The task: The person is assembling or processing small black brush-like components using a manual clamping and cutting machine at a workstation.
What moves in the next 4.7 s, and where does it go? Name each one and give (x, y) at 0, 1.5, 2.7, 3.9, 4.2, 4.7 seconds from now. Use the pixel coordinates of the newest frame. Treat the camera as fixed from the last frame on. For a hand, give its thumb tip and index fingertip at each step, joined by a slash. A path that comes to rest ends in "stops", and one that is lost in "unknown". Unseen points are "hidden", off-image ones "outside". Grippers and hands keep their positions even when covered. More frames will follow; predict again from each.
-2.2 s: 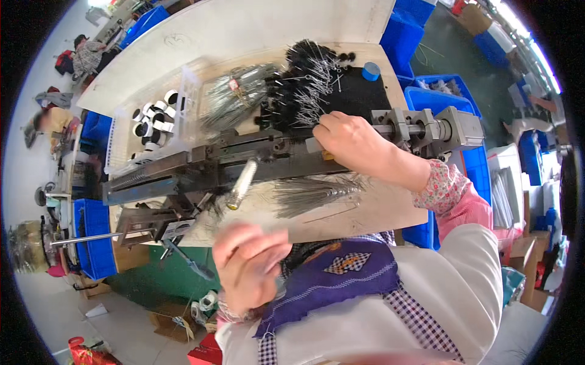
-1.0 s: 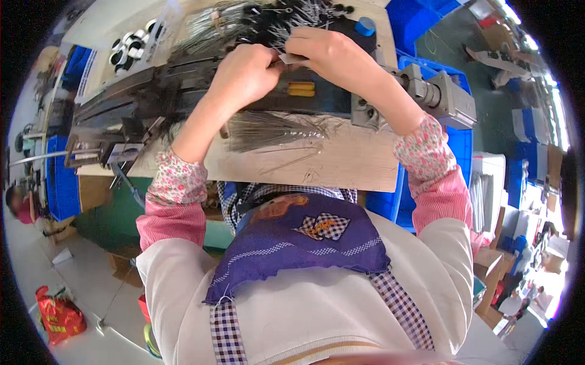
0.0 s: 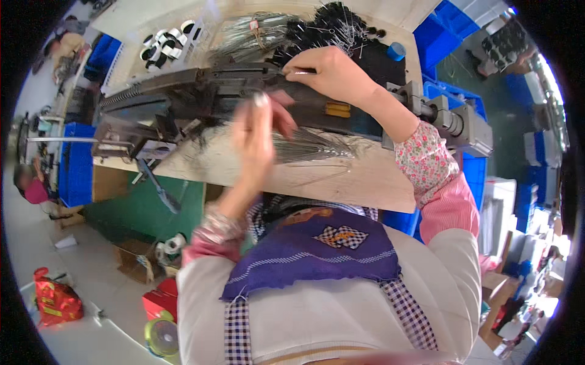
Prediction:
yellow bristle holder: (337, 109) (361, 169) (300, 78) (285, 74) (304, 87) (340, 106)
small flat metal plate: (303, 70) hidden (314, 57) hidden hidden (365, 172)
silver clamp lever: (261, 102) (274, 121) stops
wire brush stem: (279, 74) (311, 82) (307, 78) (314, 79) stops
left hand: (277, 96)/(290, 105) (332, 87)/(336, 102) (264, 72)/(315, 69) (248, 72)/(291, 79) (280, 78)/(300, 80) (224, 171)/(205, 151)
right hand: (293, 73)/(293, 65) (362, 162)/(368, 155) (328, 71)/(310, 52) (308, 83)/(305, 70) (339, 147)/(333, 131) (360, 173)/(359, 162)

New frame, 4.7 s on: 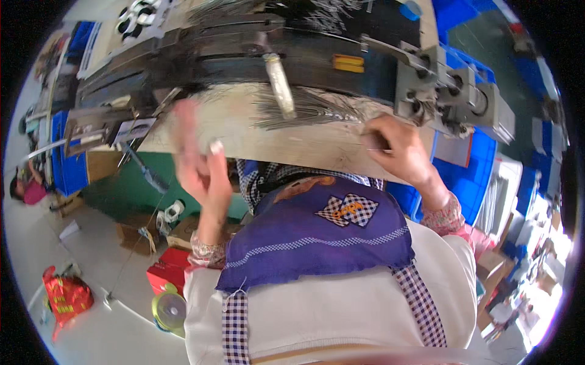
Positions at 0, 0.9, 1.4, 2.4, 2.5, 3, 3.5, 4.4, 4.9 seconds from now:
yellow bristle holder: (348, 63) (348, 63) (348, 63) (348, 63) (348, 63) (348, 67) (348, 70) (293, 33) (301, 30)
small flat metal plate: (376, 141) (387, 73) (334, 54) (326, 17) (301, 20) (284, 28) hidden hidden hidden
silver clamp lever: (280, 86) (280, 86) (228, 53) (168, 99) (168, 99) (259, 76) (275, 80) stops
wire brush stem: (346, 132) hidden hidden (283, 16) (272, 25) (273, 29) (329, 30) (308, 31) (310, 32)
left hand: (210, 146)/(186, 125) (273, 137)/(275, 128) (191, 63)/(195, 67) (260, 35)/(273, 22) (250, 72)/(257, 61) (285, 69)/(286, 72) (166, 105)/(177, 105) (307, 34)/(318, 46) (262, 18)/(326, 23)
right hand: (369, 143)/(370, 130) (349, 69)/(341, 57) (356, 55)/(349, 43) (304, 23)/(301, 13) (287, 29)/(287, 18) (286, 32)/(285, 21) (355, 60)/(359, 57) (320, 27)/(302, 19) (326, 7)/outside

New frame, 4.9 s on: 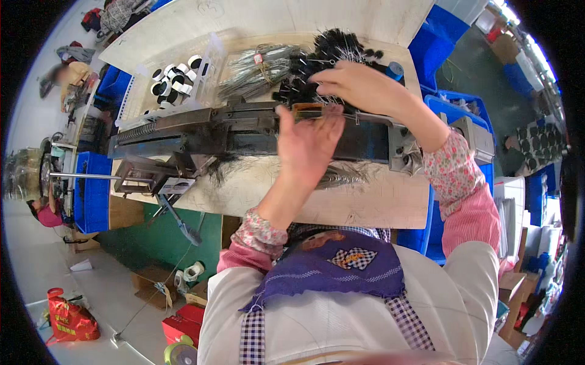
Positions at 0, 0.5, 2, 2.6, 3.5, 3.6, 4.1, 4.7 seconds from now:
yellow bristle holder: (308, 111) (302, 113) (324, 124) (349, 139) stops
small flat metal plate: hidden (309, 107) (345, 192) (350, 200) (420, 150) (402, 146) (334, 134) (349, 123)
silver clamp lever: (293, 153) (293, 153) (293, 153) (293, 153) (293, 153) (293, 153) (227, 146) (227, 154)
blue-handled cutter lever: (189, 233) (189, 233) (189, 233) (171, 229) (189, 233) stops
wire brush stem: (315, 110) (312, 113) (327, 111) (327, 111) (327, 111) (327, 111) (315, 115) (336, 116)
wire brush stem: hidden hidden hidden (329, 189) (390, 128) hidden hidden hidden
left hand: (280, 103)/(325, 102) (271, 122)/(309, 107) (310, 117)/(317, 124) (180, 228)/(156, 221) (295, 184)/(301, 179) (278, 173)/(286, 175) (196, 157)/(196, 158) (342, 128)/(338, 132)
right hand: (324, 91)/(317, 80) (321, 105)/(311, 99) (350, 189)/(342, 179) (353, 200)/(352, 196) (394, 138)/(388, 123) (397, 123)/(388, 111) (343, 132)/(336, 123) (350, 123)/(348, 112)

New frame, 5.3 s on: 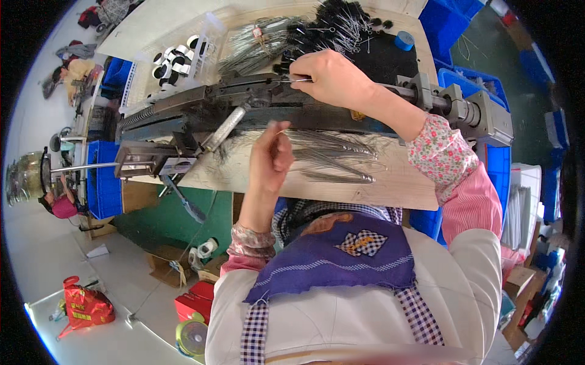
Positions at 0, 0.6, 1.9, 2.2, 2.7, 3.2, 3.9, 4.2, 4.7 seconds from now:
yellow bristle holder: (357, 115) hidden hidden hidden (336, 59) (319, 77) (302, 82) stops
small flat metal plate: (300, 78) hidden hidden hidden hidden (327, 50) (304, 68) (299, 76) (306, 69)
silver clamp lever: (225, 129) (293, 128) (287, 127) stops
wire brush stem: (287, 80) (299, 82) (323, 82) (320, 80) (323, 78) (314, 74) (312, 82) stops
left hand: (268, 124)/(287, 127) (288, 132)/(291, 138) (328, 83)/(336, 94) (318, 78)/(328, 87) (323, 78)/(333, 88) (307, 80)/(326, 90) (270, 94)/(316, 76) (269, 93)/(312, 75) (268, 84)/(315, 77)
right hand: (295, 83)/(297, 76) (316, 97)/(307, 86) (350, 118)/(345, 113) (360, 101)/(359, 96) (347, 48)/(337, 39) (320, 67)/(313, 60) (321, 68)/(311, 60) (314, 73)/(308, 68) (327, 66)/(315, 62)

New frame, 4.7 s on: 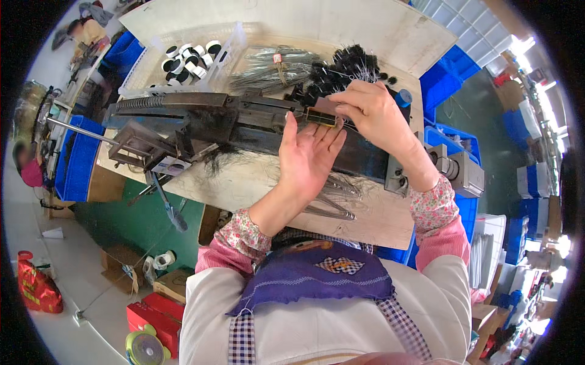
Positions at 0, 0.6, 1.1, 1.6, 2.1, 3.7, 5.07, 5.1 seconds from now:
yellow bristle holder: (322, 118) (322, 119) (318, 117) (345, 147) (347, 154) stops
small flat metal plate: (325, 107) (324, 110) (347, 171) (360, 212) (424, 187) (345, 142) (344, 119) (342, 117)
blue-handled cutter lever: (175, 218) (175, 218) (175, 218) (175, 218) (133, 225) (187, 209) stops
wire brush stem: (324, 118) (324, 120) (330, 122) (336, 124) (336, 124) (330, 123) hidden hidden
wire brush stem: hidden hidden hidden hidden (371, 185) hidden (329, 120) (325, 118)
left hand: (287, 111)/(329, 116) (287, 116)/(327, 117) (288, 111)/(317, 119) (341, 148)/(346, 149) (142, 227)/(114, 224) (291, 232)/(293, 229) (313, 125)/(312, 125) (310, 123)/(311, 121)
right hand: (344, 110)/(335, 103) (339, 107)/(334, 99) (338, 128)/(333, 111) (362, 217)/(362, 210) (396, 184)/(398, 179) (357, 146)/(357, 137) (339, 128)/(338, 119) (338, 126)/(336, 119)

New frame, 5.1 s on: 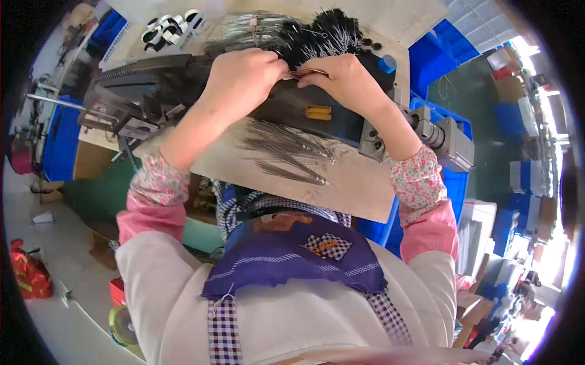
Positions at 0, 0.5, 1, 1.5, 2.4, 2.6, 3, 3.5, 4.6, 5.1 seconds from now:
yellow bristle holder: (318, 112) (318, 112) (318, 112) (323, 109) (348, 95) (299, 74) (298, 73) (279, 68) (279, 69) (306, 84)
small flat metal plate: (311, 72) (286, 68) (275, 74) hidden hidden hidden (311, 51) (278, 78) hidden (324, 179)
silver clamp lever: hidden (197, 92) (255, 105) stops
wire brush stem: (293, 74) (270, 63) (263, 70) (320, 78) (296, 79) (290, 80) (300, 77) hidden (282, 73) (305, 76)
left hand: (276, 78)/(278, 77) (202, 89)/(212, 97) (274, 125)/(270, 110) (167, 114)/(183, 120) (299, 79)/(305, 91) (296, 81)/(302, 92) (287, 68)/(317, 81) (251, 69)/(306, 74) (235, 67)/(280, 68) (282, 78)/(299, 82)
right hand: (306, 81)/(305, 74) (279, 73)/(282, 66) (277, 78)/(279, 70) (324, 104)/(331, 99) (363, 99)/(357, 89) (309, 76)/(298, 65) (303, 65)/(296, 63) (308, 88)/(287, 69) (305, 89)/(309, 76) (327, 177)/(325, 164)

